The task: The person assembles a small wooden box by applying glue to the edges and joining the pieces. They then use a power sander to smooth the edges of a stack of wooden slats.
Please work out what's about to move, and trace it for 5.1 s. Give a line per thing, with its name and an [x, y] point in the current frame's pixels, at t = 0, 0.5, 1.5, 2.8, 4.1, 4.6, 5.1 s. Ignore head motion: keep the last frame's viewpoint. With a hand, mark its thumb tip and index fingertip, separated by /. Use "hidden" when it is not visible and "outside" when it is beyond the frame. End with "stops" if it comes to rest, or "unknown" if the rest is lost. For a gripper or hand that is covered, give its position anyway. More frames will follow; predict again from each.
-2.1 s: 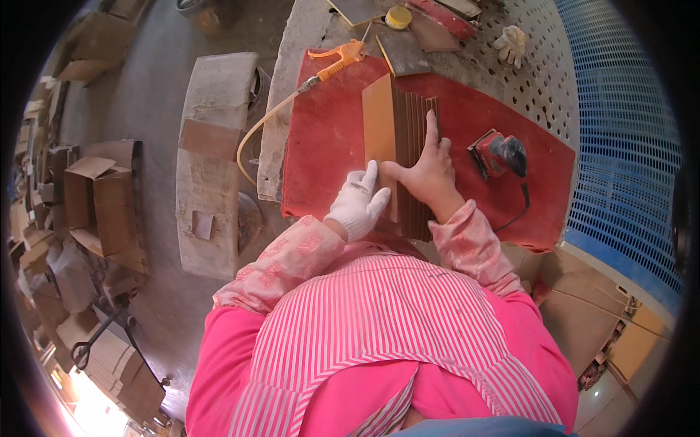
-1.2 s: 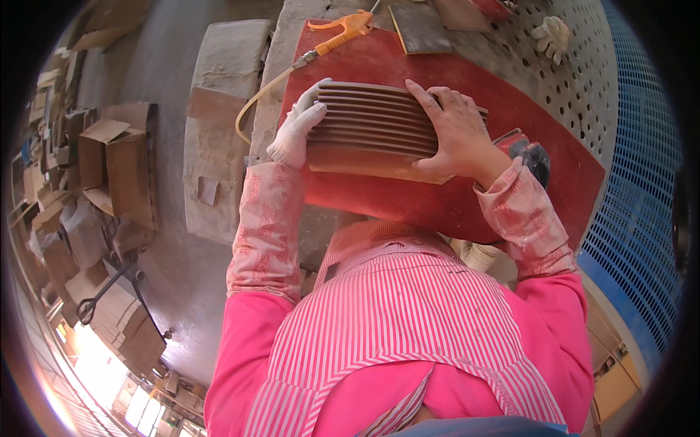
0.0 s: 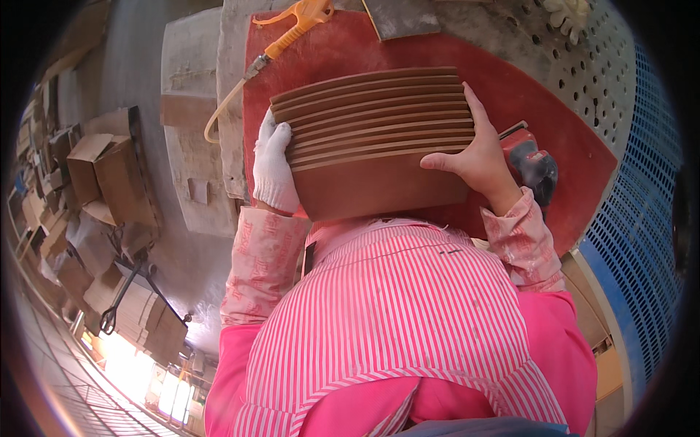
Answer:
stack of brown wooden boards: [375, 140] [376, 145] [382, 183] [347, 180] [352, 126] [365, 130] [368, 155]
left hand: [286, 126]/[291, 100] [292, 139]/[278, 107] [339, 225]/[272, 159] [334, 245]/[337, 217] [370, 180]/[335, 156] [309, 136]/[308, 58] [317, 171]/[299, 115]
right hand: [421, 162]/[459, 84] [423, 177]/[463, 96] [444, 205]/[462, 134] [366, 219]/[385, 175] [392, 174]/[377, 86] [415, 185]/[441, 108] [430, 181]/[455, 127]

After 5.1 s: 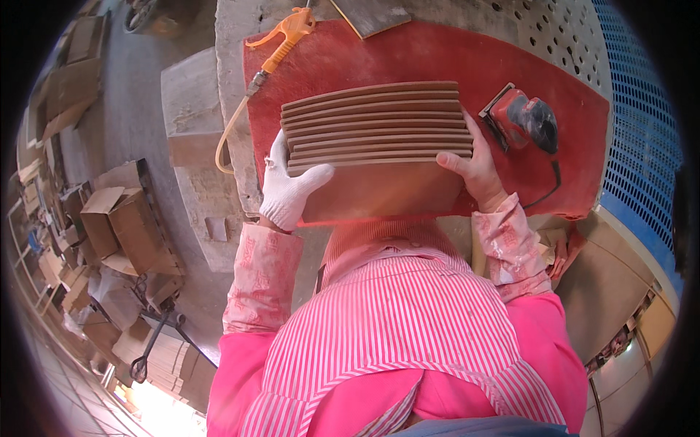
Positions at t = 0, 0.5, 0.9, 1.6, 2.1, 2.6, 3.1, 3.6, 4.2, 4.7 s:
stack of brown wooden boards: [375, 145] [364, 106] [366, 111] [369, 117] [390, 162] [400, 163] [399, 170] [400, 175] [391, 162] [385, 150]
single brown wooden board: hidden hidden hidden hidden hidden [387, 129] [349, 117] [491, 14] [485, 26] [496, 25]
left hand: [329, 168]/[303, 123] [329, 158]/[282, 115] [339, 164]/[281, 113] [337, 162]/[286, 114] [351, 206]/[300, 155] [376, 200]/[357, 154] [381, 196]/[371, 152] [380, 201]/[374, 161] [379, 187]/[375, 133] [338, 196]/[282, 151]
right hand: [439, 156]/[449, 105] [437, 74]/[441, 41] [449, 74]/[440, 53] [444, 70]/[439, 57] [467, 114]/[462, 103] [453, 115]/[447, 111] [411, 108]/[409, 90] [530, 27]/[530, 23] [522, 28]/[521, 15] [485, 110]/[457, 84]

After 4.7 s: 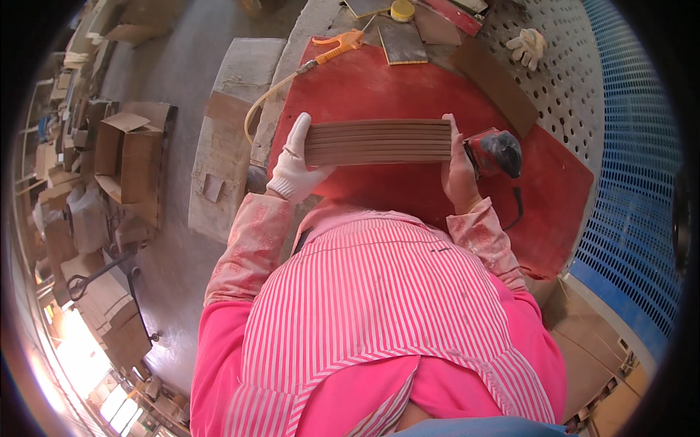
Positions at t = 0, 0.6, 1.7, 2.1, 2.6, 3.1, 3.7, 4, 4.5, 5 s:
red and black power sander: [493, 154] [490, 152] [529, 206] [423, 169] [317, 150] [325, 146] [392, 137] [317, 151] [432, 144] [319, 162]
left hand: [329, 169]/[305, 115] [334, 174]/[317, 121] [341, 171]/[329, 124] [341, 171]/[331, 126] [345, 169]/[336, 125] [346, 170]/[336, 128] [342, 173]/[334, 129] [341, 172]/[336, 131] [339, 174]/[330, 130] [345, 176]/[342, 133]
right hand: [463, 134]/[449, 117] [497, 160]/[506, 129] [540, 218]/[552, 178] [455, 194]/[439, 140] [359, 165]/[312, 132] [360, 160]/[313, 125] [418, 150]/[390, 102] [332, 170]/[312, 123] [444, 160]/[439, 105] [348, 174]/[309, 136]

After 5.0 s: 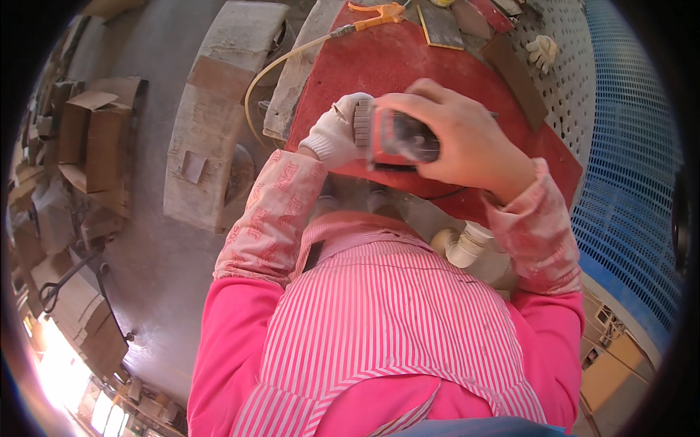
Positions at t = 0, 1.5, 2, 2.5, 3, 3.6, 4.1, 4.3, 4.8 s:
red and black power sander: [401, 137] [398, 170] [482, 182] [425, 156] [427, 156] [477, 179] [419, 157] [421, 154] [447, 139]
right hand: [419, 153]/[388, 105] [412, 192]/[379, 153] [491, 196]/[507, 144] [431, 168]/[447, 115] [429, 166]/[443, 110] [486, 191]/[502, 136] [437, 176]/[410, 132] [435, 169]/[404, 128] [465, 158]/[444, 111]

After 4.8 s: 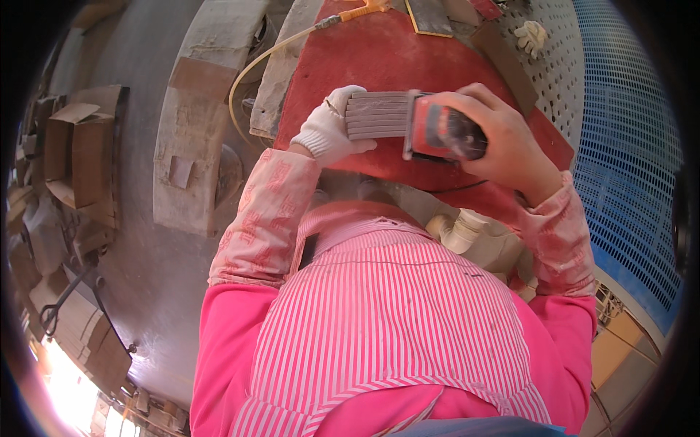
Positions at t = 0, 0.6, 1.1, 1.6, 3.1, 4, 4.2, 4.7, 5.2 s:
stack of brown wooden boards: [410, 114] [423, 116] [423, 116] [421, 118] [421, 117] [423, 122] [423, 119] [412, 120] [419, 115]
red and black power sander: [444, 130] [470, 127] [480, 134] [528, 131] [517, 138] [511, 141] [506, 142] [532, 163] [511, 146]
left hand: [372, 144]/[361, 95] [372, 143]/[369, 89] [372, 141]/[368, 91] [366, 143]/[365, 93] [389, 141]/[393, 91] [403, 134]/[406, 101] [403, 132]/[405, 98] [442, 140]/[470, 106] [377, 142]/[402, 88]
right hand: [462, 149]/[440, 102] [483, 145]/[464, 106] [487, 152]/[473, 109] [531, 146]/[529, 106] [529, 149]/[530, 116] [516, 160]/[509, 122] [509, 160]/[502, 122] [538, 179]/[551, 147] [514, 164]/[535, 127]

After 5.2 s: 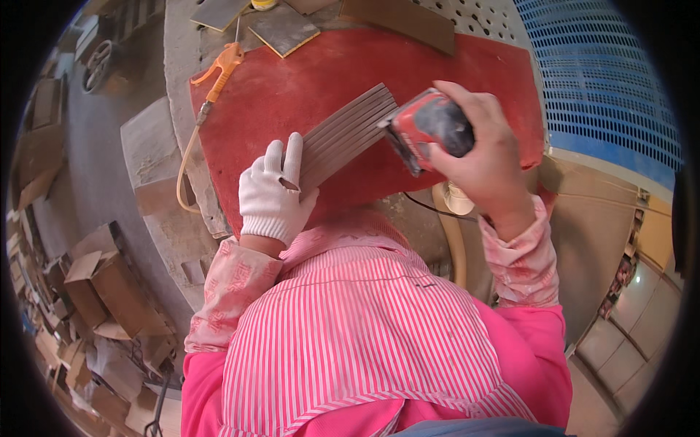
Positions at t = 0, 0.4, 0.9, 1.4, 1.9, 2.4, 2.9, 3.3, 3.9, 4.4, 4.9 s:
stack of brown wooden boards: [328, 144] [331, 151] [333, 148] [330, 146] [333, 144] [327, 150] [323, 151] [316, 154] [322, 143] [316, 152] [324, 146]
red and black power sander: [428, 128] [408, 118] [416, 100] [420, 96] [447, 86] [398, 117] [407, 103] [307, 123] [281, 140] [358, 136] [414, 95]
left hand: [308, 191]/[294, 135] [315, 195]/[299, 138] [313, 194]/[298, 137] [311, 190]/[295, 132] [312, 192]/[292, 134] [305, 193]/[278, 143] [302, 194]/[276, 142] [299, 198]/[264, 163] stops
right hand: [442, 143]/[444, 87] [422, 126]/[421, 71] [430, 105]/[433, 52] [432, 105]/[439, 51] [452, 88]/[465, 38] [403, 125]/[406, 69] [408, 108]/[416, 52] [313, 130]/[320, 71] [290, 149]/[300, 93] [354, 140]/[371, 89] [409, 94]/[431, 49]

